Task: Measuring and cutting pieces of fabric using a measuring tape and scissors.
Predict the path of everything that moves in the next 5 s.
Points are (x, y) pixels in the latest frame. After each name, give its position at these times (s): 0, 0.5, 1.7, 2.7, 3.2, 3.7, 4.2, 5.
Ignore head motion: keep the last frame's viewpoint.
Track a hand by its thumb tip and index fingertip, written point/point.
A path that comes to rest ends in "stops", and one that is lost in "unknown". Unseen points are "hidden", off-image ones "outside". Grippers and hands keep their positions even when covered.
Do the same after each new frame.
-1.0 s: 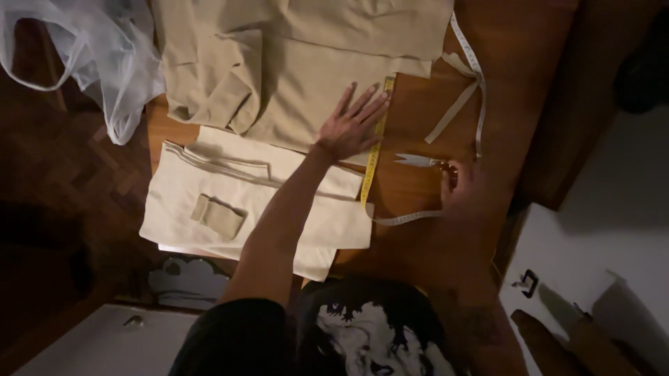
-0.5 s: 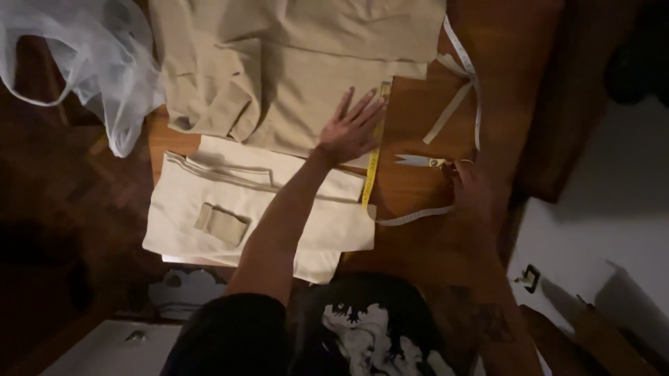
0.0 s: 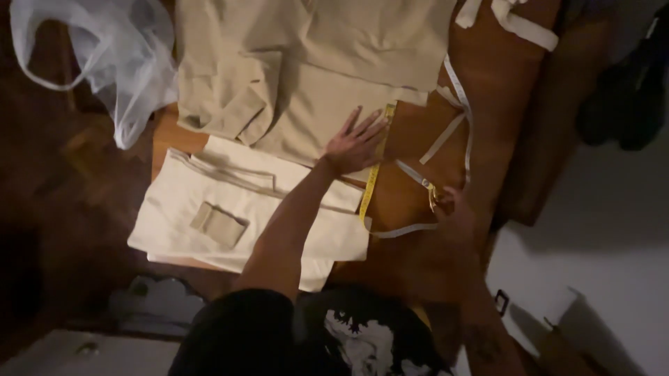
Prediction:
gold-handled scissors: (429, 187) (449, 202) (430, 188) (395, 192) (394, 190) (393, 189) (391, 220) (391, 220)
yellow and white measuring tape: (364, 207) (351, 196) (343, 188) (343, 188) (343, 188) (343, 188) (343, 189) (331, 208)
left hand: (381, 159)/(387, 125) (377, 158)/(378, 131) (391, 243)/(388, 221) (289, 244)/(290, 236) (288, 244)/(290, 236) (294, 241)/(292, 232) (301, 237)/(299, 235) (297, 236)/(294, 234)
right hand: (434, 203)/(446, 188) (437, 245)/(437, 238) (427, 246)/(428, 246) (363, 250)/(382, 241) (361, 242)/(379, 236) (349, 234)/(362, 227) (336, 170)/(350, 163) (328, 189)/(333, 192)

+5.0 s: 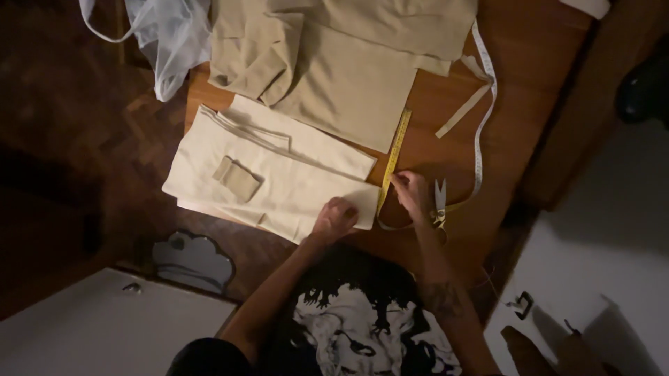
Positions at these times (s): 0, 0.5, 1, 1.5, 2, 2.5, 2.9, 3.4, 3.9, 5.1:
gold-handled scissors: (440, 212) (440, 212) (440, 212) (440, 212) (440, 212) (441, 209) (441, 213) (448, 218) (469, 224) (542, 208)
yellow and white measuring tape: (383, 196) (381, 202) (379, 205) (379, 206) (380, 206) (381, 204) (382, 206) (384, 205) (389, 197) (402, 190)
left hand: (356, 218)/(353, 215) (373, 199)/(379, 183) (389, 186)/(389, 165) (386, 186)/(389, 164) (381, 184)/(388, 163) (383, 184)/(388, 161) (382, 184)/(388, 161) (383, 181)/(390, 160) (383, 178)/(392, 158) (410, 169)/(413, 149)
right hand: (389, 176)/(392, 180) (387, 180)/(388, 183) (391, 186)/(388, 186) (391, 182)/(391, 187) (397, 176)/(395, 183) (432, 214)/(442, 212) (429, 231)/(443, 220) (429, 243)/(451, 237) (460, 250)/(455, 240) (550, 253)/(543, 267)

